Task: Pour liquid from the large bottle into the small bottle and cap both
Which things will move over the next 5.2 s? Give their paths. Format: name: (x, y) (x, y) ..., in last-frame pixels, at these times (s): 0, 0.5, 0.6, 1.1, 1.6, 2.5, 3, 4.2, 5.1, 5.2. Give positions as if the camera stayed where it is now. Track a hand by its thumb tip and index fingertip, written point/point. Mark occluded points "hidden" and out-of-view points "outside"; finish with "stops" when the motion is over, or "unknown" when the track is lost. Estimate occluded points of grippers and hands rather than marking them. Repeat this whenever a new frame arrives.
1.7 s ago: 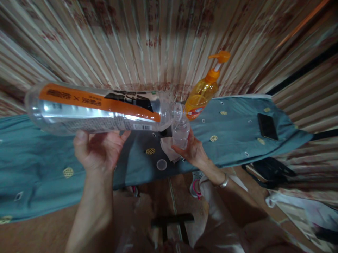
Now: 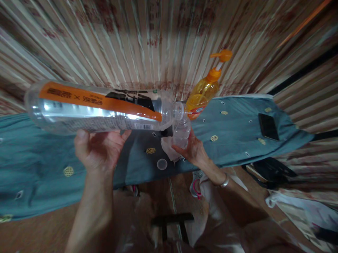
left hand: (88, 131)/(100, 119) (89, 130)/(100, 122) (89, 131)/(100, 122) (88, 132)/(99, 117) (83, 128)/(93, 105) (87, 131)/(100, 119) (85, 128)/(100, 112) (90, 132)/(102, 115) (88, 124)/(101, 113) (97, 123)/(103, 116)

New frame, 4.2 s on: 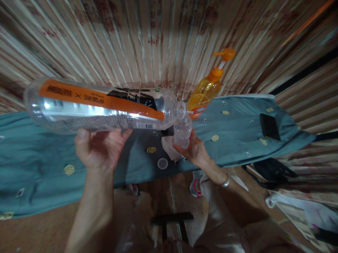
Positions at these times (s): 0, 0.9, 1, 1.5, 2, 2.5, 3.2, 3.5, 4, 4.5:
large clear plastic bottle with orange and silver label: (103, 107) (103, 107) (103, 107) (103, 107) (106, 108) (111, 110) (115, 112) (122, 113) (119, 112) (112, 112)
left hand: (91, 130)/(103, 114) (89, 123)/(102, 112) (98, 122)/(104, 115) (91, 126)/(104, 119) (92, 128)/(99, 117) (85, 126)/(91, 105) (84, 126)/(99, 106) (85, 125)/(104, 109) (83, 127)/(103, 110) (84, 127)/(94, 109)

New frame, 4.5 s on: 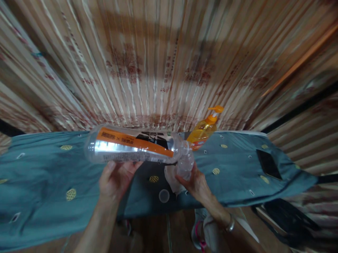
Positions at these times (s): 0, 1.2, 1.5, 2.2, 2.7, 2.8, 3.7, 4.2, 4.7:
left hand: (118, 158)/(121, 141) (120, 158)/(120, 139) (120, 158)/(122, 140) (120, 158)/(119, 136) (119, 158)/(118, 132) (118, 157)/(118, 133) (118, 157)/(119, 136) (119, 158)/(121, 142) (117, 160)/(120, 142)

